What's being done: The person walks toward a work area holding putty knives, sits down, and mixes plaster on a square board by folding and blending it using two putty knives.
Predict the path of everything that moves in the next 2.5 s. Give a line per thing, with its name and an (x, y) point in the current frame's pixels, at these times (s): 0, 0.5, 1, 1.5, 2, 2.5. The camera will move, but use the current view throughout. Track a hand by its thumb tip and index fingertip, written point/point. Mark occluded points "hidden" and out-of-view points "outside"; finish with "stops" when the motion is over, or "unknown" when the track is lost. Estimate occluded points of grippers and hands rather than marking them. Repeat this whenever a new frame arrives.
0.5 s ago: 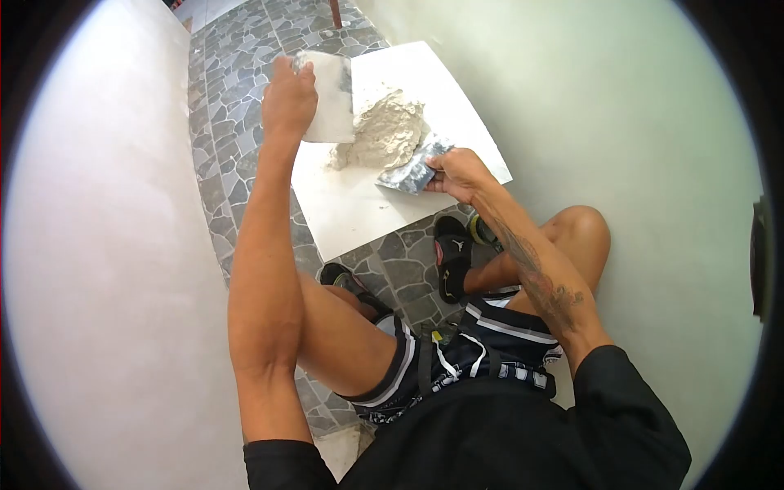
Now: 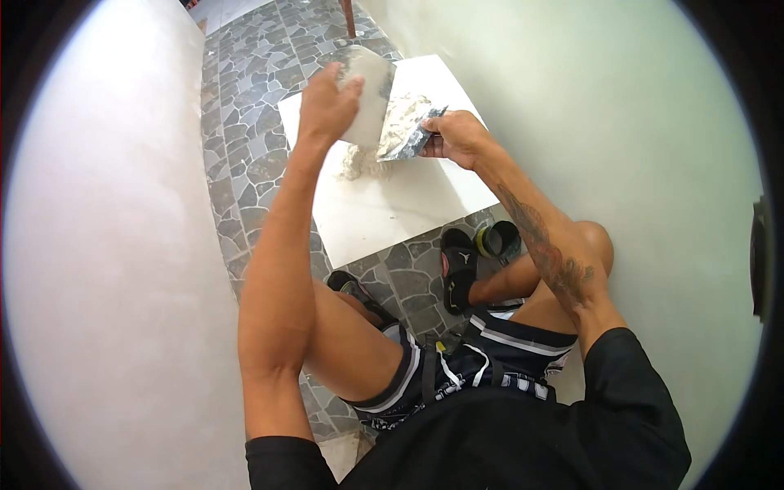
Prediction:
wide plaster-coated putty knife: (368, 96) (368, 78) (356, 75) (393, 67) (349, 79) (349, 86)
dark blue-grey putty knife: (414, 138) (420, 100) (440, 116) (416, 93) (419, 99) (419, 124)
left hand: (354, 76)/(337, 66) (362, 82)/(353, 70) (346, 61)/(333, 56) (391, 67)/(380, 62) (340, 67)/(328, 64) (339, 70)/(325, 65)
right hand: (424, 121)/(417, 122) (436, 95)/(430, 100) (443, 103)/(440, 107) (411, 81)/(406, 85) (456, 108)/(436, 100) (451, 133)/(433, 121)

